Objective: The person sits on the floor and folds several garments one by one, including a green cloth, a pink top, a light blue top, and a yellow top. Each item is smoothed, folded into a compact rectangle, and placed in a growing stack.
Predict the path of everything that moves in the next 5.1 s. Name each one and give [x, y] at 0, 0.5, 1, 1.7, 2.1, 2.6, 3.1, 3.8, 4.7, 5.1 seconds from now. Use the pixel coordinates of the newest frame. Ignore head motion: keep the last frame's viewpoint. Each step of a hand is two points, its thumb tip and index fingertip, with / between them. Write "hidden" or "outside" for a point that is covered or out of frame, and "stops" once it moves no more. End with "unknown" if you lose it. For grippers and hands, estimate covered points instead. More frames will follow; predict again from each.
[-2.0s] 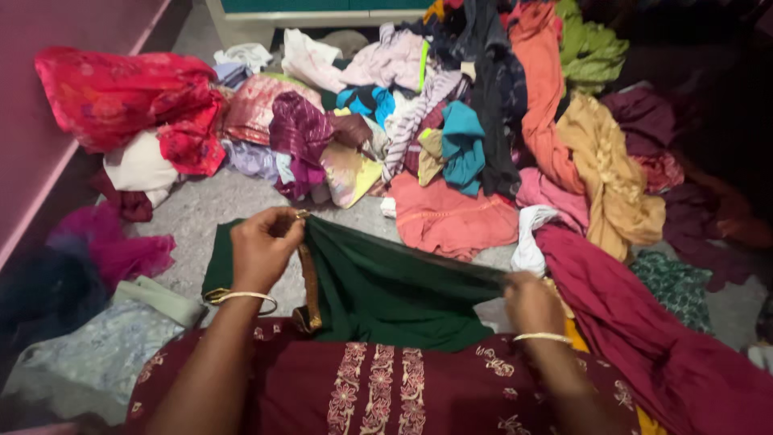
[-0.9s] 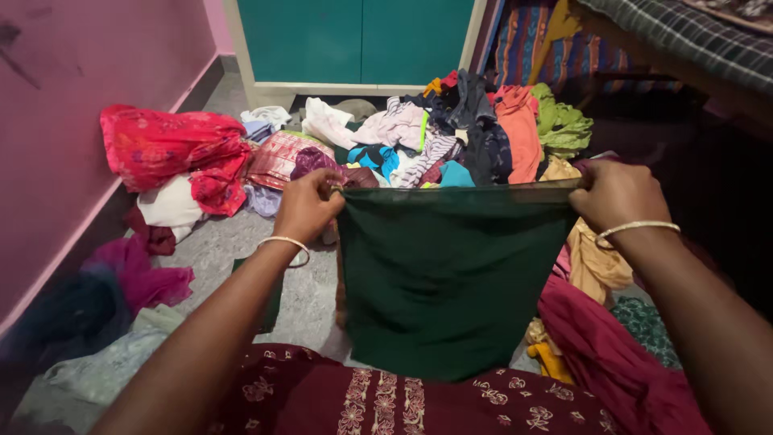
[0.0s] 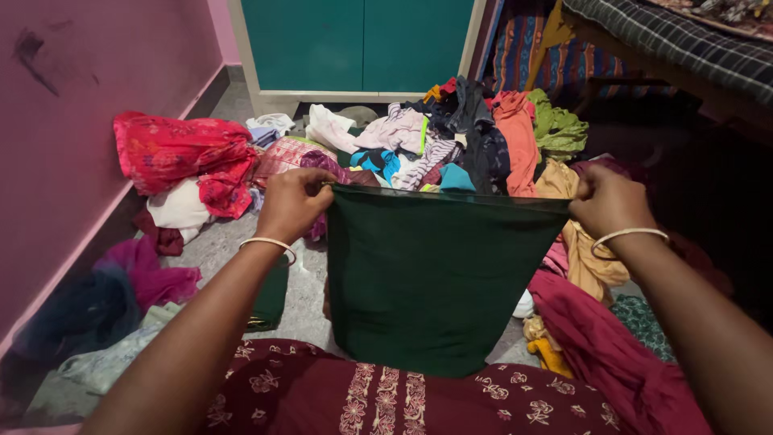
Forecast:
dark green cloth with gold trim: [429, 275] [422, 250] [444, 233] [413, 316] [414, 349] [409, 350] [407, 330] [410, 268] [386, 223] [363, 240]
left hand: [328, 190]/[330, 178] [311, 141]/[313, 136] [304, 134]/[313, 125] [359, 247]/[357, 246] [409, 312]/[409, 302] [405, 308]/[402, 301] [392, 286]/[392, 283] [373, 182]/[375, 163] [342, 119]/[360, 109] [371, 141]/[383, 134]
right hand: [578, 204]/[583, 192] [568, 201]/[582, 185] [627, 173]/[626, 161] [488, 264]/[482, 258] [430, 309]/[419, 303] [419, 317]/[410, 306] [435, 352]/[436, 347] [481, 223]/[504, 212] [453, 193]/[471, 193] [430, 222]/[436, 224]

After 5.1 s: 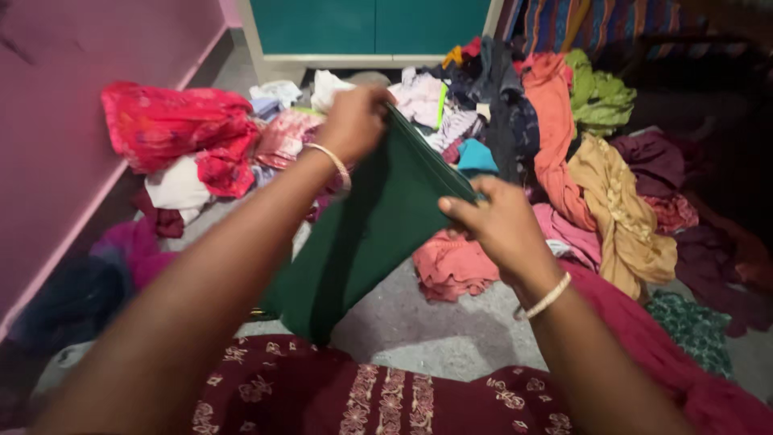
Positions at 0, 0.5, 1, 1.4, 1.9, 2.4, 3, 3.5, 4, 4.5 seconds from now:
dark green cloth with gold trim: [368, 224] [466, 291] [419, 298] [391, 319] [394, 309] [376, 310] [371, 316] [347, 284] [233, 242] [209, 256]
salmon pink top with white trim: [454, 266] [454, 266] [454, 266] [454, 266] [454, 266] [454, 266] [454, 266] [454, 266] [454, 266] [390, 201]
left hand: [377, 109]/[392, 100] [493, 223]/[504, 219] [376, 269]/[374, 270] [356, 283]/[355, 273] [410, 369]/[410, 320] [416, 330]/[402, 314] [368, 323]/[331, 304] [347, 272]/[349, 261] [254, 262]/[216, 230] [246, 268]/[211, 271]
right hand: [444, 205]/[452, 207] [533, 317]/[544, 322] [412, 350]/[420, 340] [433, 328]/[447, 314] [425, 345]/[422, 333] [397, 367]/[403, 329] [392, 351]/[394, 335] [395, 348]/[395, 336] [400, 334]/[402, 322] [416, 294]/[419, 277]

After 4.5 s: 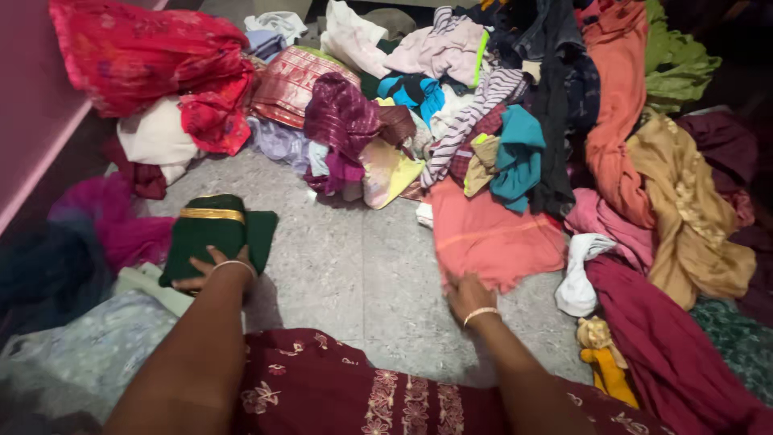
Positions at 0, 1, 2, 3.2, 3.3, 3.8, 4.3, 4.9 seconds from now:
dark green cloth with gold trim: [208, 236] [209, 254] stops
salmon pink top with white trim: [495, 242] [481, 304] [424, 298] [424, 284] [424, 286] [432, 298] stops
left hand: [249, 247]/[209, 246] [387, 277]/[357, 236] [318, 284]/[287, 258] [306, 245]/[316, 230] [306, 245]/[317, 229] [318, 271]/[315, 252] [394, 346]/[401, 316] [372, 258]/[374, 251]
right hand: [443, 293]/[446, 273] [575, 319]/[590, 306] [422, 381]/[425, 331] [488, 351]/[481, 333] [495, 346]/[491, 330] [388, 369]/[389, 337] [371, 381]/[375, 367] [409, 404]/[410, 378]

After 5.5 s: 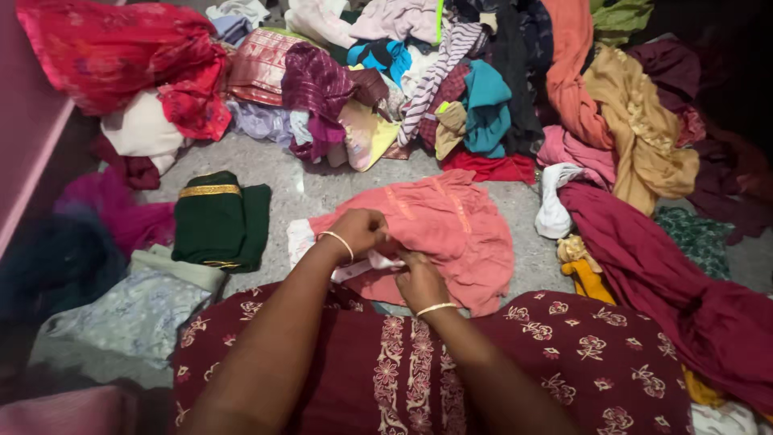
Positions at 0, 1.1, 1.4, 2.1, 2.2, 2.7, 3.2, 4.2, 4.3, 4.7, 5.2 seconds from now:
salmon pink top with white trim: [423, 236] [415, 229] [413, 234] [440, 221] [456, 223] [484, 196] [541, 71] [408, 233] [406, 233] [422, 236] [416, 235]
left hand: [381, 237]/[380, 233] [325, 255]/[326, 240] [318, 257]/[318, 243] [319, 176]/[313, 155] [326, 171]/[317, 149] [348, 131]/[335, 116] [358, 62]/[340, 33] [315, 271]/[295, 255] [315, 270]/[298, 239] [324, 254]/[314, 237] [324, 251]/[322, 231]
right hand: [398, 277]/[405, 256] [509, 266]/[503, 252] [478, 299]/[485, 279] [566, 238]/[569, 238] [611, 220]/[615, 214] [660, 137]/[659, 124] outside [475, 214]/[493, 190] [474, 236]/[495, 216] [498, 260]/[518, 247] [438, 259]/[456, 232]

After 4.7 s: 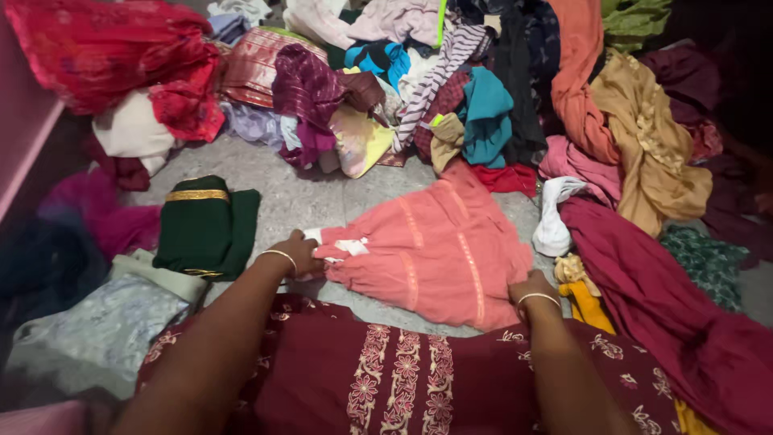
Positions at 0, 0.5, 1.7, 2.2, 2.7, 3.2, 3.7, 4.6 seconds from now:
left hand: [325, 268]/[316, 249] [324, 266]/[324, 244] [354, 258]/[334, 259] [349, 253]/[334, 237] [378, 261]/[339, 238] [416, 288]/[378, 248] [416, 291]/[377, 249] [418, 284]/[375, 246]
right hand: [509, 283]/[532, 271] [444, 281]/[465, 252] [441, 276]/[461, 248] [439, 273]/[465, 244] [420, 284]/[435, 251] [422, 284]/[440, 248] [484, 272]/[501, 245] [500, 263]/[517, 234]

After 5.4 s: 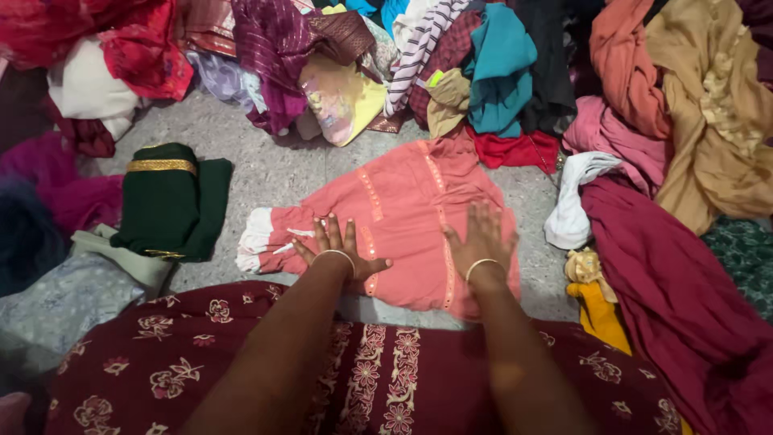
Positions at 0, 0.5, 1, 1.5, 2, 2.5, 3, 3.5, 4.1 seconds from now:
salmon pink top with white trim: [399, 224] [397, 225] [395, 223] [393, 221] [396, 224] [400, 233] [408, 231] [404, 233] [408, 239]
right hand: [446, 228]/[476, 202] [400, 234]/[428, 196] [419, 231]/[452, 205] [434, 232]/[472, 209] [433, 242]/[478, 220] [433, 250]/[475, 227] [417, 254]/[448, 225] [428, 254]/[441, 222] [463, 231]/[458, 196]

